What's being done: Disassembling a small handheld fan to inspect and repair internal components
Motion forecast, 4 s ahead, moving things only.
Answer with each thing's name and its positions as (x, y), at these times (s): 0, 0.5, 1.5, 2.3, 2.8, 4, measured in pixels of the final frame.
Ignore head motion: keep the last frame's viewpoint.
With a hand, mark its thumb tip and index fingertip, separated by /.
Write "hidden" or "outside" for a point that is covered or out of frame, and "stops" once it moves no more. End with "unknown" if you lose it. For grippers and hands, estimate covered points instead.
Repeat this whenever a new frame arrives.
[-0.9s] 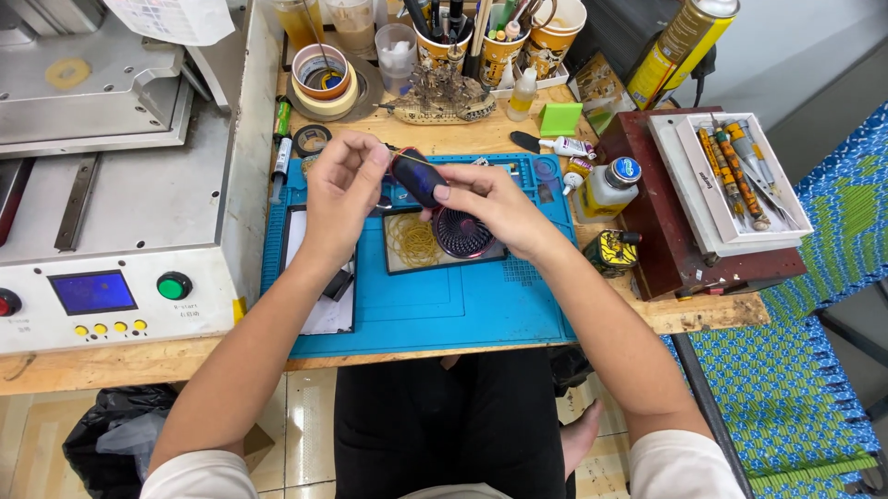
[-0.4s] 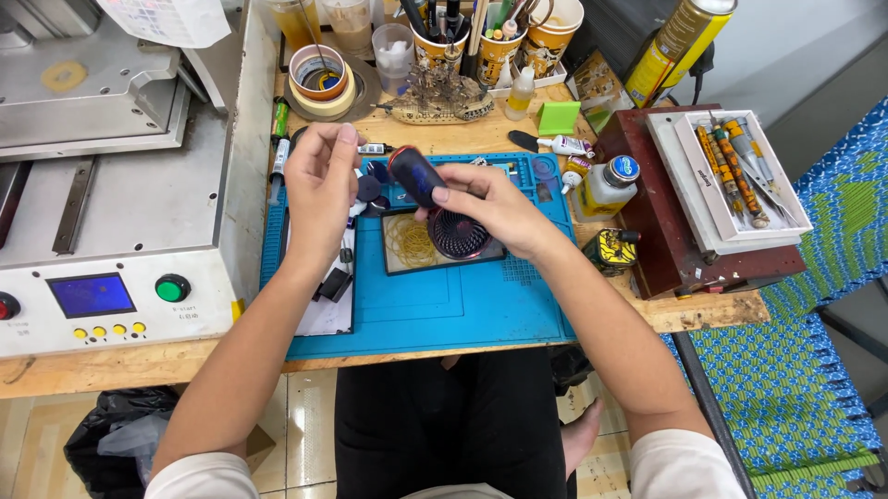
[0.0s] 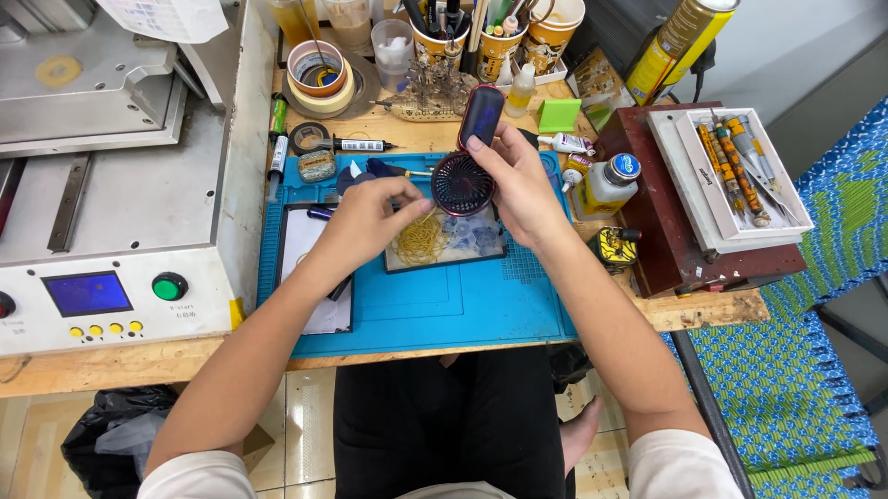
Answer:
small dark handheld fan with red trim: (469, 155) (459, 157) (403, 179) (409, 176) (431, 183) (435, 185)
left hand: (423, 197)/(423, 198) (438, 229)/(426, 187) (392, 152)/(384, 144) (399, 159)/(391, 133) (424, 189)/(421, 136) (446, 238)/(426, 133)
right hand: (470, 142)/(466, 130) (464, 140)/(470, 123) (413, 216)/(415, 183) (419, 205)/(417, 181) (419, 217)/(427, 193) (451, 204)/(450, 190)

